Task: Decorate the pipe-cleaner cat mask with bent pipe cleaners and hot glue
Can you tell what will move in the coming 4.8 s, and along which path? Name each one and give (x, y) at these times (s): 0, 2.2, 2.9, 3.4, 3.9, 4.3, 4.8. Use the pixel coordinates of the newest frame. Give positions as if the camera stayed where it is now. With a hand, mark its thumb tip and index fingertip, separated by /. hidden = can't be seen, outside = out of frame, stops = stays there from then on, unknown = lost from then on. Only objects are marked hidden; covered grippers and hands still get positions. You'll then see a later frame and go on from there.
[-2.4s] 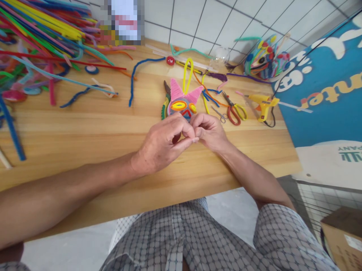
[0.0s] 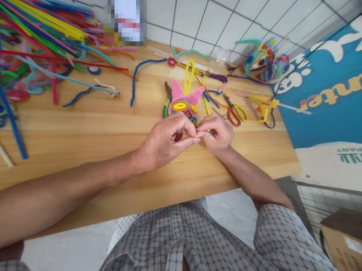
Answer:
yellow hot glue gun: (263, 104) (263, 104) (263, 104) (263, 104) (263, 104) (266, 105) (277, 92)
left hand: (196, 137)/(189, 140) (205, 168)/(213, 154) (177, 123)/(189, 101) (219, 158)/(231, 134) (186, 134)/(190, 122) (173, 119)/(182, 97) (179, 120)/(186, 101)
right hand: (191, 141)/(194, 134) (176, 158)/(170, 150) (260, 117)/(273, 110) (217, 164)/(217, 164) (197, 149)/(199, 139) (257, 113)/(269, 113) (239, 95)/(245, 101)

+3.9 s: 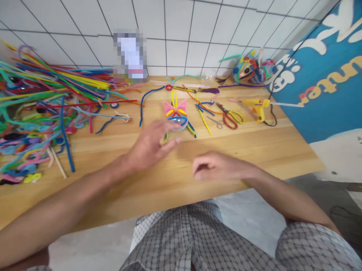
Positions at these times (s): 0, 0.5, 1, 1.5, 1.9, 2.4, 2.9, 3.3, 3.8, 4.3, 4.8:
yellow hot glue gun: (258, 106) (260, 106) (256, 95) (231, 104) (214, 110) (210, 113) stops
left hand: (181, 141)/(184, 132) (174, 131)/(178, 113) (179, 131)/(182, 115) (179, 128)/(184, 118) (177, 122)/(182, 117) (177, 121)/(183, 117) (178, 121)/(183, 118) (177, 121)/(183, 117) (178, 121)/(183, 117) stops
right hand: (196, 154)/(198, 145) (254, 115)/(266, 113) (226, 103)/(234, 107) unknown

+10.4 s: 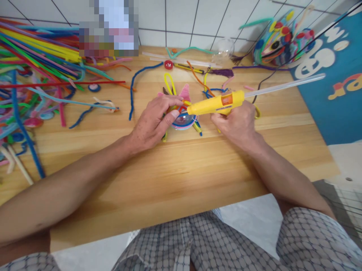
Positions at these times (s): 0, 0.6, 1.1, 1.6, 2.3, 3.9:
yellow hot glue gun: (218, 102) (219, 102) (218, 103) (219, 102) (219, 103) (278, 93)
right hand: (216, 112)/(214, 110) (216, 112)/(214, 111) (217, 112)/(214, 111) (217, 112)/(214, 111) (217, 113)/(215, 110) (268, 104)/(279, 99)

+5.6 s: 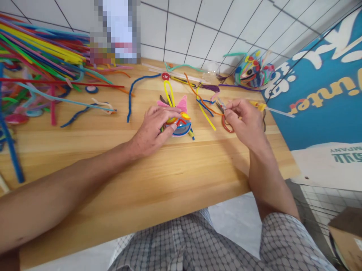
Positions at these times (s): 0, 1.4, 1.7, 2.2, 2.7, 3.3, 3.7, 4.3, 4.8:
small silver scissors: (221, 107) (190, 124) (191, 124) (190, 125) (189, 126) (189, 126) (194, 122) (195, 123) (207, 105)
left hand: (177, 125)/(184, 121) (174, 124)/(185, 120) (174, 125)/(185, 120) (172, 127)/(186, 120) (174, 129)/(186, 120) stops
right hand: (223, 110)/(224, 110) (194, 126)/(190, 128) (194, 126)/(190, 128) (194, 126)/(189, 129) (193, 128)/(189, 130) (193, 129)/(189, 131) (198, 121)/(197, 124) (196, 123)/(195, 124) (208, 107)/(207, 110)

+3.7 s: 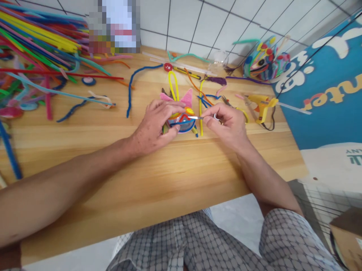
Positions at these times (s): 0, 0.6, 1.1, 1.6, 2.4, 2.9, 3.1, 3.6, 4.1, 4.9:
small silver scissors: (199, 118) (200, 119) (213, 99) (213, 104) (213, 112) stops
left hand: (177, 127)/(189, 115) (177, 128)/(189, 119) (176, 128)/(187, 120) (176, 127)/(181, 119) (173, 119)/(169, 120) (178, 122)/(169, 119) (177, 124)/(167, 121) (176, 124)/(167, 123) (176, 128)/(170, 121) (175, 124)/(170, 120)
right hand: (202, 118)/(201, 120) (201, 119)/(199, 121) (214, 102)/(212, 105) (190, 120)/(192, 113) (185, 120)/(186, 111) (184, 117)/(186, 112) (182, 119)/(186, 112) (179, 124)/(186, 113) stops

